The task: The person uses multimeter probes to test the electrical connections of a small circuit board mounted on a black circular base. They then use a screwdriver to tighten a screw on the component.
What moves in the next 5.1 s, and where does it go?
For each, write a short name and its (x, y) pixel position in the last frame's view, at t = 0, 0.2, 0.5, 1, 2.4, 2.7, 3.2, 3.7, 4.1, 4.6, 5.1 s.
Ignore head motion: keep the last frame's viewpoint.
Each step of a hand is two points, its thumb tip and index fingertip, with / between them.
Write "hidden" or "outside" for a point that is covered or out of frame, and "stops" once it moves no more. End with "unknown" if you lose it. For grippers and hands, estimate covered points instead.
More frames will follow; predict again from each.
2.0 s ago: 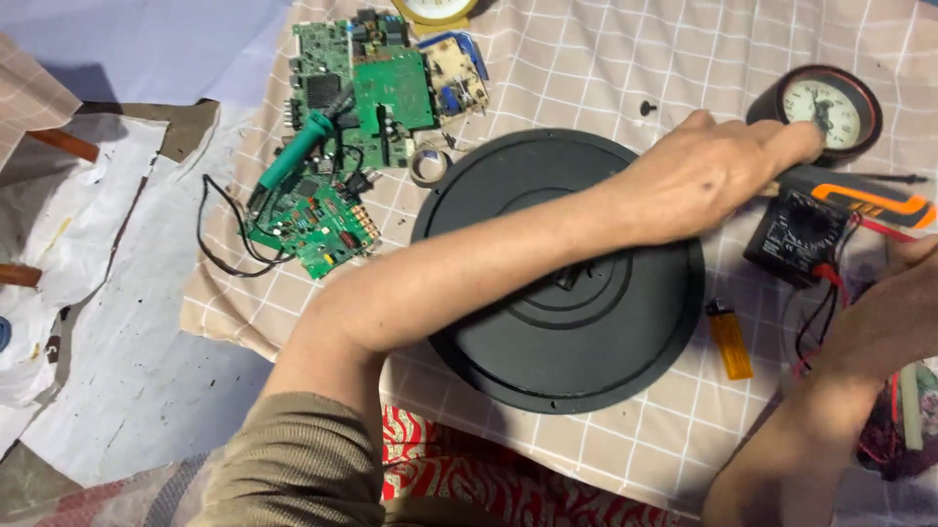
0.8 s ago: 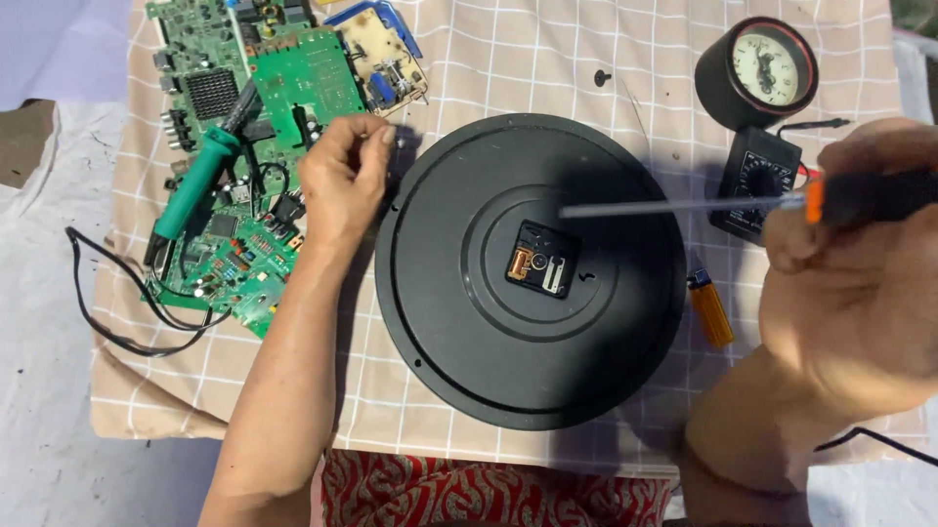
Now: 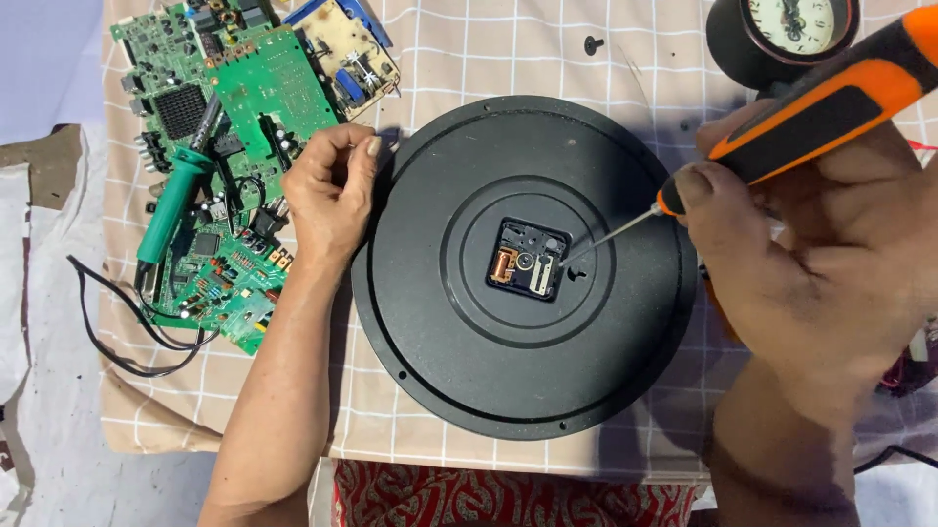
orange and black screwdriver: (718, 173) (693, 175) (654, 173) (624, 166) (638, 160) (638, 160) (639, 156) (634, 156) (662, 163) (646, 152) (693, 171)
right hand: (694, 160)/(713, 155) (659, 173)/(874, 31) (609, 189)/(777, 55) (580, 199)/(687, 78) (594, 185)/(707, 65) (596, 186)/(708, 66) (599, 179)/(706, 65) (596, 181)/(699, 66) (617, 188)/(755, 60) (605, 176)/(720, 54) (639, 173)/(815, 62)

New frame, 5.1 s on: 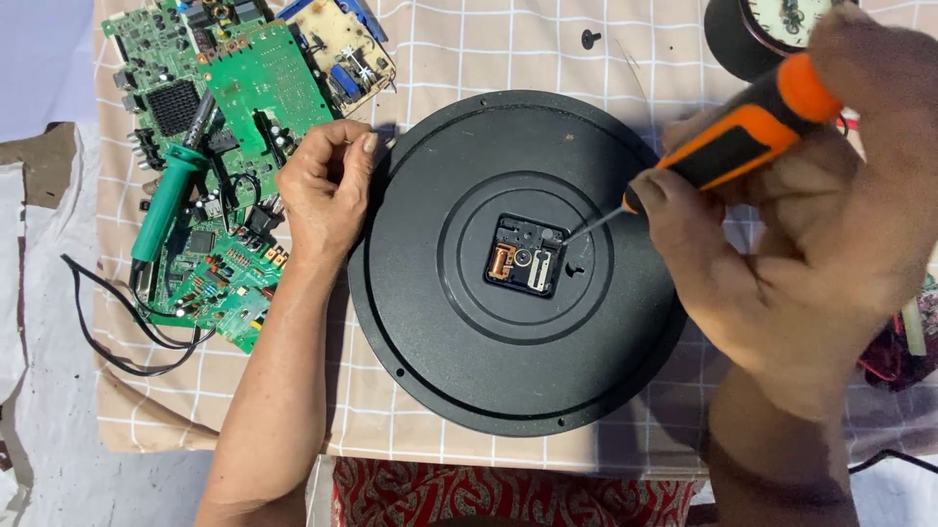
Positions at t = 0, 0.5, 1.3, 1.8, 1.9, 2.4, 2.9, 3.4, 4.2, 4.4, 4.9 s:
orange and black screwdriver: (692, 165) (621, 186) (601, 193) (597, 193) (597, 193) (594, 193) (589, 195) (585, 196) (607, 194) (595, 195) (586, 195)
right hand: (637, 168)/(815, 53) (592, 214)/(692, 122) (564, 216)/(640, 131) (562, 220)/(631, 138) (561, 220)/(632, 135) (559, 221)/(630, 138) (557, 222)/(625, 141) (553, 224)/(619, 145) (566, 226)/(642, 141) (560, 223)/(624, 143) (558, 221)/(621, 138)

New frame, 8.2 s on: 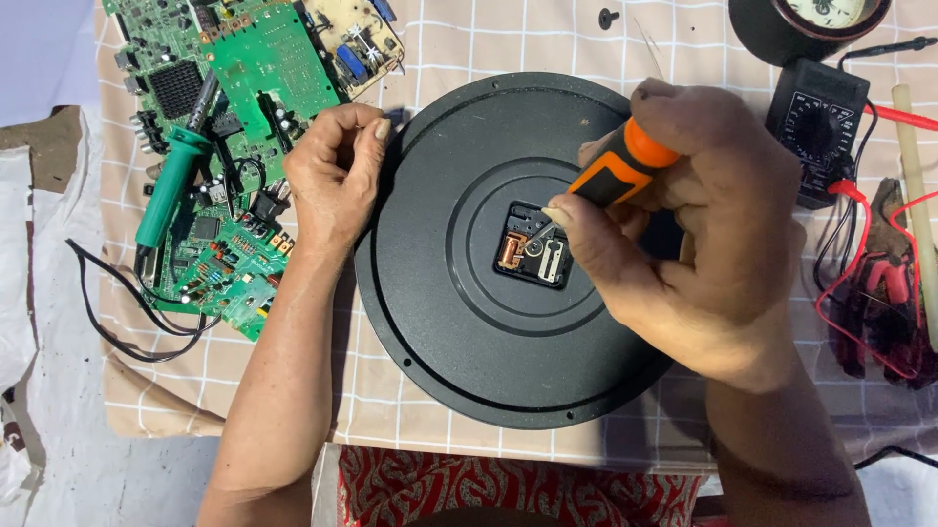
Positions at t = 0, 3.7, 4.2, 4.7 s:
orange and black screwdriver: (599, 180) (797, 314) (617, 422) (626, 402)
left hand: (378, 124)/(379, 126) (286, 373)/(283, 360) (275, 374)/(272, 366) (292, 345)/(277, 324)
right hand: (566, 211)/(645, 126) (847, 307)/(862, 292) (744, 403)/(863, 271) (674, 344)/(649, 305)

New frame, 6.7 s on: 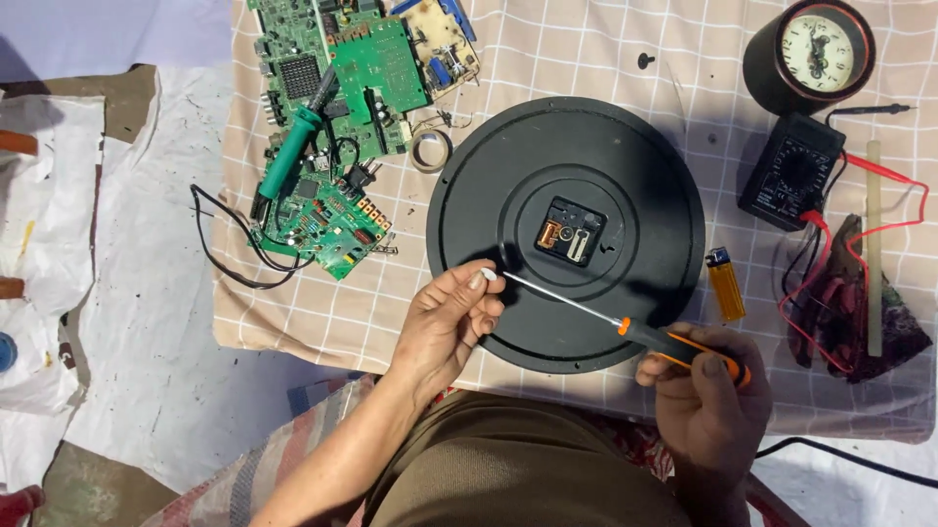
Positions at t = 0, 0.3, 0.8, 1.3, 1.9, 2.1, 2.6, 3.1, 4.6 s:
orange and black screwdriver: (639, 334) (631, 333) (618, 328) (601, 332) (580, 348) (583, 347) (588, 356) (595, 352) (601, 343)
small white plastic gear: (488, 274) (494, 281) (487, 288) (471, 280) (470, 289) (472, 288) (476, 286) (481, 284) (480, 277)
left hand: (481, 281)/(493, 266) (484, 288)/(496, 275) (480, 294)/(489, 271) (462, 291)/(473, 266) (460, 299)/(470, 273) (463, 298)/(472, 272) (467, 294)/(476, 270) (472, 294)/(480, 270) (472, 289)/(483, 265)
right hand: (706, 360)/(700, 340) (697, 354)/(690, 335) (684, 340)/(669, 325) (644, 363)/(651, 340) (621, 356)/(598, 356) (610, 382)/(612, 358) (617, 391)/(628, 358) (637, 379)/(640, 360) (665, 374)/(637, 350)

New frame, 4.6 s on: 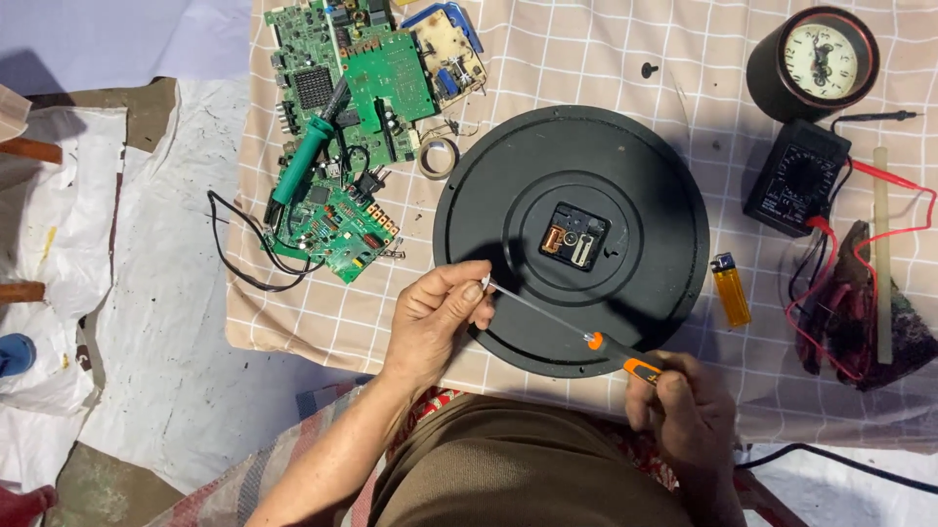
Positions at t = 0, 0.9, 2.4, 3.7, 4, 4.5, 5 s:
right hand: (667, 376)/(639, 353) (661, 374)/(637, 368) (634, 383)/(640, 356) (647, 387)/(642, 368) (643, 383)/(642, 345) (625, 391)/(637, 349) (620, 391)/(635, 359)

